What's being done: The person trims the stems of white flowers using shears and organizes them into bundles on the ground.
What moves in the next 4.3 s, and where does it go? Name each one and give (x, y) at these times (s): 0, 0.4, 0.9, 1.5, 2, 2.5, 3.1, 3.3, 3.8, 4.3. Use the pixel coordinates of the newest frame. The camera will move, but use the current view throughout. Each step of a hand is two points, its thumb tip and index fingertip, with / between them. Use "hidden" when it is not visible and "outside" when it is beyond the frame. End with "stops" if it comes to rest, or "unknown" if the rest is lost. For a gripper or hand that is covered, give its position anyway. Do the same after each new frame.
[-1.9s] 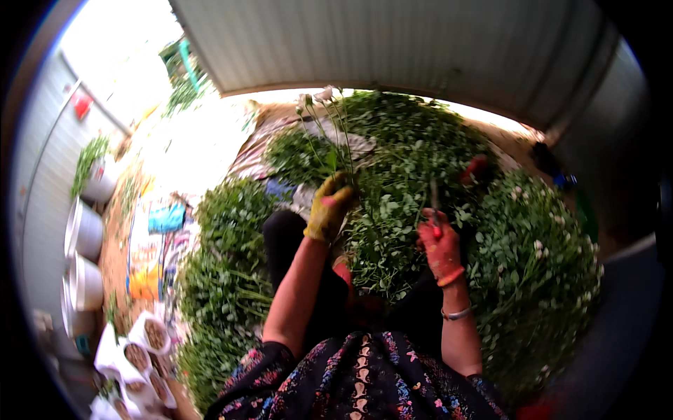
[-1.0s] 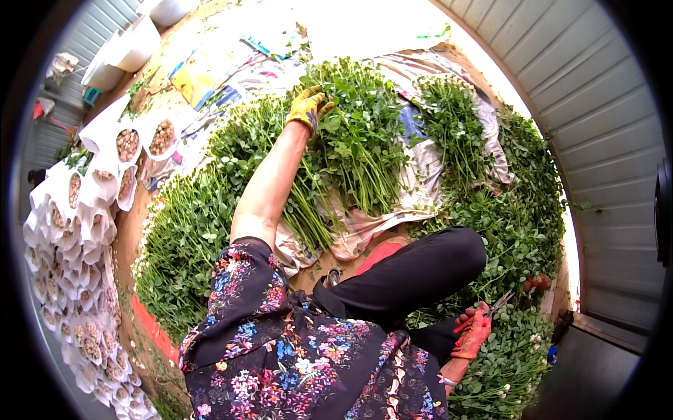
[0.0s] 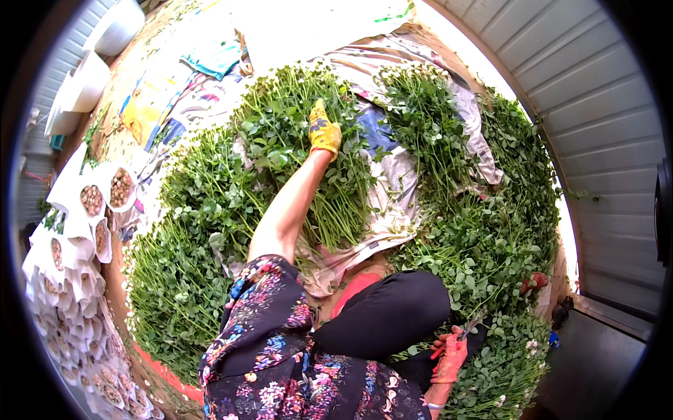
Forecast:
red-handled shears: (465, 333) (458, 348) outside (451, 397) outside outside (467, 392) (469, 385) (473, 356) (471, 352)
white rose stem: hidden hidden (455, 412) (452, 392) (453, 409) (527, 369) (518, 185) (407, 111) (227, 190) (244, 207)
left hand: (336, 123)/(323, 100) (358, 148)/(356, 130) (341, 142)/(340, 129) (479, 213)/(493, 206) (454, 414)/(451, 409) (533, 385)/(533, 382) (535, 174)/(536, 169) (390, 77)/(399, 74) (206, 155)/(211, 152) (216, 177)/(219, 173)
right hand: (450, 335)/(455, 327) (445, 346)/(449, 339) (445, 418)/outside (447, 399)/(454, 400) (440, 419)/outside (471, 418)/(479, 416) (463, 388)/(468, 384) (464, 380)/(471, 374) (472, 353)/(473, 350) (471, 348)/(472, 346)

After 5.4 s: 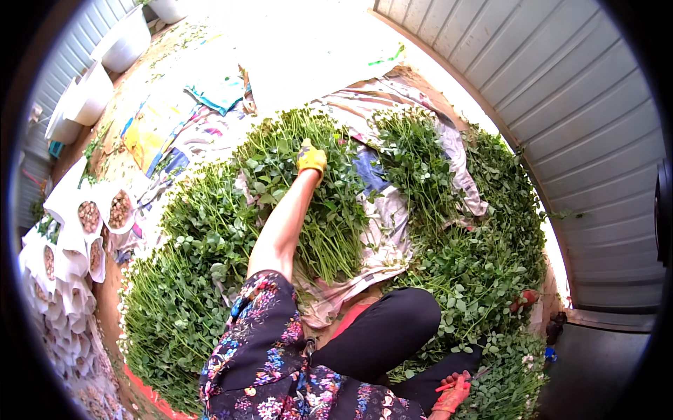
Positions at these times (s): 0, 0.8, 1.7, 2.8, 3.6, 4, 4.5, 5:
red-handled shears: (467, 380) (469, 416) outside (515, 391) (483, 334) (503, 368) (513, 386) (499, 373)
leafy white rose stem: hidden hidden outside (543, 333) (527, 309) (522, 309) (520, 333) (507, 329)
left hand: (320, 151)/(311, 141) (322, 191)/(318, 178) (493, 257)/(507, 248) (548, 333)/(550, 328) (532, 310)/(531, 300) (518, 320)/(522, 312) (515, 342)/(519, 341) (499, 342)/(504, 340)
right hand: (463, 374)/(466, 372) (460, 412)/(464, 412) outside (509, 389)/(521, 384) (481, 336)/(484, 335) (496, 372)/(492, 362) (512, 396)/(502, 376) (497, 380)/(485, 369)

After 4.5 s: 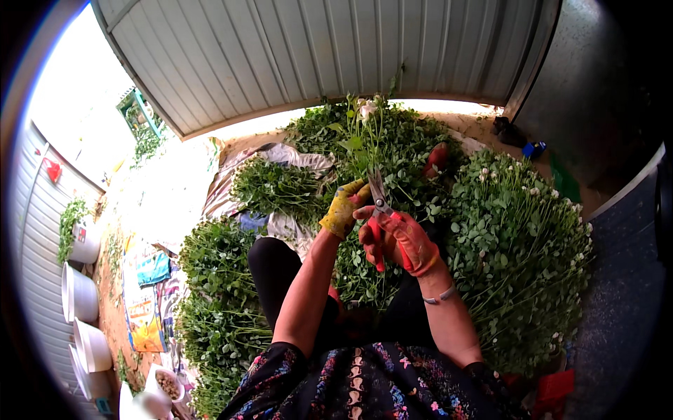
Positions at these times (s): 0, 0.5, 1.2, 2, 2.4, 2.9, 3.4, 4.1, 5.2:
red-handled shears: (382, 208) (379, 216) (393, 210) (390, 232) (388, 214) (390, 211) (397, 218) (400, 215) (406, 214)
leafy white rose stem: (365, 181) (367, 191) (379, 194) (370, 191) (365, 196) (375, 199) (377, 200) (377, 205) (375, 207)
left hand: (371, 188)/(378, 184) (378, 203)/(380, 197) (370, 210)/(376, 202) (375, 199)/(382, 196) (369, 206)/(377, 200) (370, 207)/(382, 203) (377, 203)/(387, 208) (382, 215)/(384, 214) (376, 218)/(374, 222)
right hand: (387, 213)/(363, 216) (383, 221)/(365, 228) (393, 220)/(371, 222) (383, 251)/(370, 240) (386, 227)/(367, 224) (399, 221)/(372, 226) (405, 225)/(375, 236) (402, 225)/(381, 230) (413, 219)/(384, 230)

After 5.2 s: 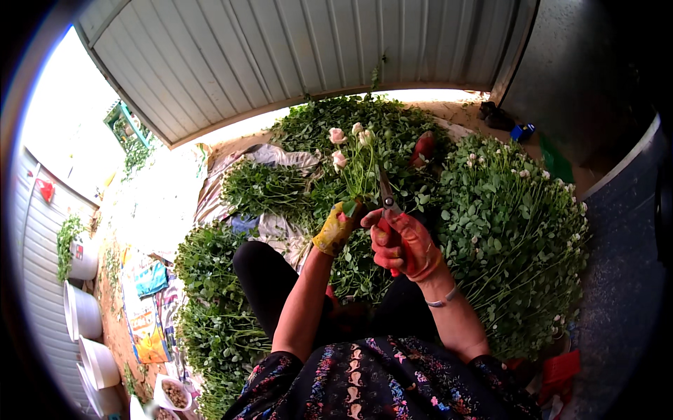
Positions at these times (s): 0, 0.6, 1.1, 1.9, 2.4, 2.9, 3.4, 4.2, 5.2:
red-handled shears: (388, 204) (385, 219) (381, 232) (390, 219) (394, 216) (396, 208) (406, 212) (375, 200) (341, 228)
leafy white rose stem: (360, 199) (359, 203) (357, 212) (362, 207) (365, 211) (367, 211) (372, 199) (371, 194) (231, 198)
left hand: (362, 211)/(360, 215) (363, 215)/(368, 214) (367, 215)/(377, 210) (358, 210)/(364, 207) (367, 208)/(374, 210) (368, 209)/(377, 206) (367, 203)/(373, 193) (370, 208)/(371, 195) (216, 200)/(216, 195)
right hand: (395, 208)/(367, 222) (396, 222)/(369, 239) (397, 233)/(366, 252) (390, 227)/(371, 234) (389, 225)/(378, 233) (392, 217)/(382, 221) (399, 221)/(389, 220) (364, 206)/(375, 213) (335, 239)/(333, 236)

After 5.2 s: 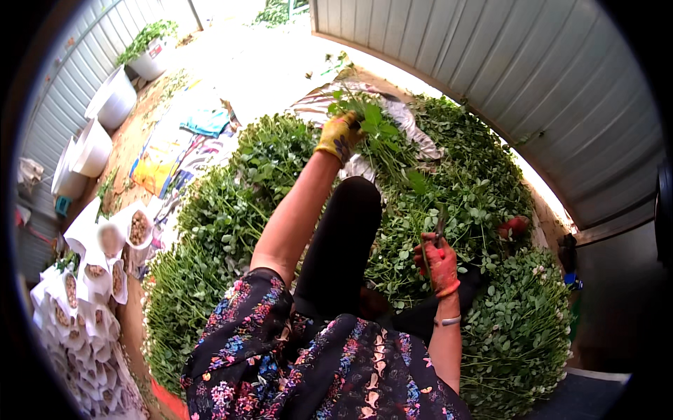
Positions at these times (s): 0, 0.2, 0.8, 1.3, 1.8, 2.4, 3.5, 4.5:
red-handled shears: (440, 236) (441, 220) (424, 175) (452, 235) (449, 238) (438, 232) (509, 377) (486, 403)
leafy white rose stem: (368, 126) (332, 120) (267, 142) (227, 209) (243, 231) hidden hidden hidden
left hand: (356, 116)/(359, 111) (317, 108)/(320, 104) (257, 127)/(257, 127) (215, 192)/(212, 192) (220, 214)/(205, 212) (264, 233)/(242, 238) (476, 208)/(482, 190) (482, 305)/(486, 301)
right hand: (429, 241)/(426, 236) (427, 226)/(426, 219) (412, 182)/(412, 176) (443, 237)/(444, 244) (439, 236)/(441, 244) (431, 233)/(434, 241) (494, 370)/(495, 371) (485, 392)/(491, 395)

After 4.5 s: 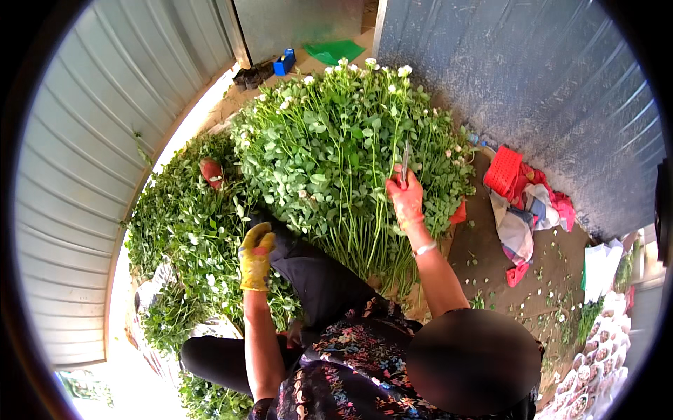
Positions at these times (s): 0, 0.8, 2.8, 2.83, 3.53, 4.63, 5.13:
red-handled shears: (404, 174) (377, 179) hidden hidden (329, 228) (307, 214) (286, 213)
branching white rose stem: (401, 168) (272, 211) (388, 143) (383, 153) (284, 217) (153, 253) (153, 381)
left hand: (271, 234)/(269, 224) (275, 206)/(277, 200) (297, 198)/(299, 192) (299, 201)/(301, 195) (277, 225)/(280, 216) (160, 257)/(155, 250) (148, 380)/(147, 376)
right hand: (388, 182)/(393, 169) (364, 187)/(373, 177) (377, 162)/(379, 144) (374, 182)/(377, 160) (320, 236)/(308, 223) (300, 225)/(293, 211) (282, 229)/(273, 217)

